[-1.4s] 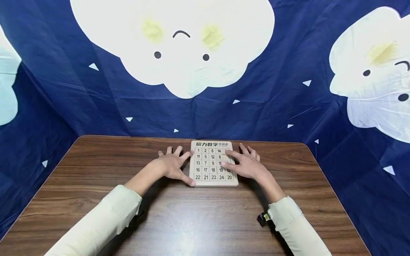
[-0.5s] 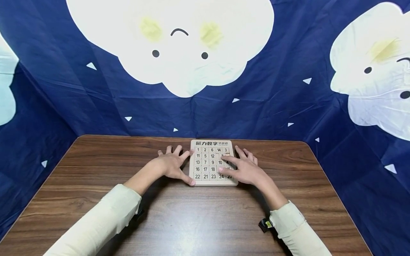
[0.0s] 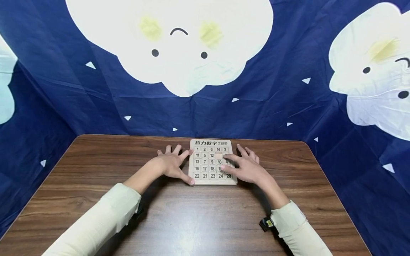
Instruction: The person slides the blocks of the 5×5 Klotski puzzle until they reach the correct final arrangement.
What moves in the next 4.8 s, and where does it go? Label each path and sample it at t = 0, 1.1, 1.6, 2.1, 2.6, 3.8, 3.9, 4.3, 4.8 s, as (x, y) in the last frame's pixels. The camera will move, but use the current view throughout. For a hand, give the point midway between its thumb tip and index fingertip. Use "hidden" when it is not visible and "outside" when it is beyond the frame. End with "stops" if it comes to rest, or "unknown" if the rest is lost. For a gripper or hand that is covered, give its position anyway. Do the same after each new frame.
right hand: (217, 162) (213, 162) (205, 156) (205, 160) (208, 159) (215, 155) (216, 155) (213, 156) (212, 155)

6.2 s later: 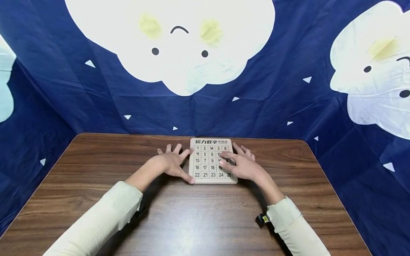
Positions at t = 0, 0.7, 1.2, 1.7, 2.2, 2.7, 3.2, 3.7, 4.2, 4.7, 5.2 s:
right hand: (215, 159) (217, 160) (217, 159) (207, 161) (213, 160) (211, 159) (206, 156) (208, 161) (214, 155) (208, 156) (212, 155)

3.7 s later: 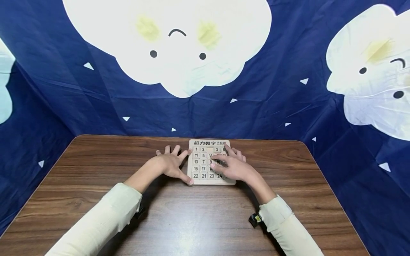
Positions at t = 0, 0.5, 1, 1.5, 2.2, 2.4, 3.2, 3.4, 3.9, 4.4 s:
right hand: (206, 162) (212, 156) (206, 157) (210, 156) (212, 157) (210, 157) (219, 163) (218, 161) (218, 160) (221, 170)

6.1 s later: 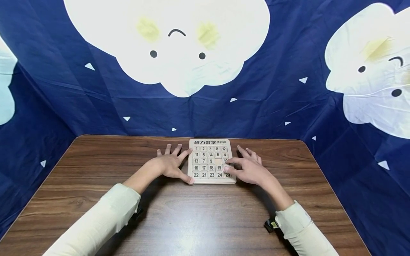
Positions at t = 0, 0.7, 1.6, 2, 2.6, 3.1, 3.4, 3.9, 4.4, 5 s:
right hand: (220, 166) (212, 161) (219, 160) (218, 161) (214, 159) (219, 155) (219, 158) (219, 159) (212, 155) (218, 154)

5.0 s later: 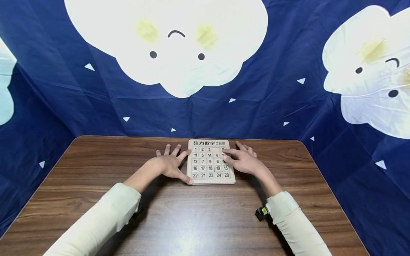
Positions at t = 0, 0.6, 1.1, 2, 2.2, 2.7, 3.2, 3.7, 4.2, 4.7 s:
right hand: (218, 154) (212, 159) (212, 154) (208, 159) (211, 159) (203, 160) (202, 159) (202, 158) (190, 161) (198, 161)

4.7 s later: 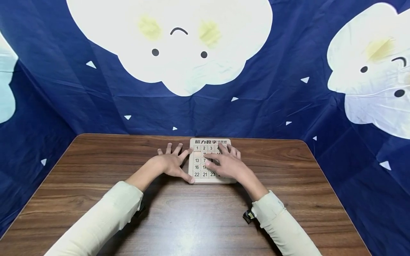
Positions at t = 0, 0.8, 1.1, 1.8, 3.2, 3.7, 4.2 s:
right hand: (200, 160) (190, 155) (190, 159) (198, 155) (203, 155) (200, 155) (198, 155)

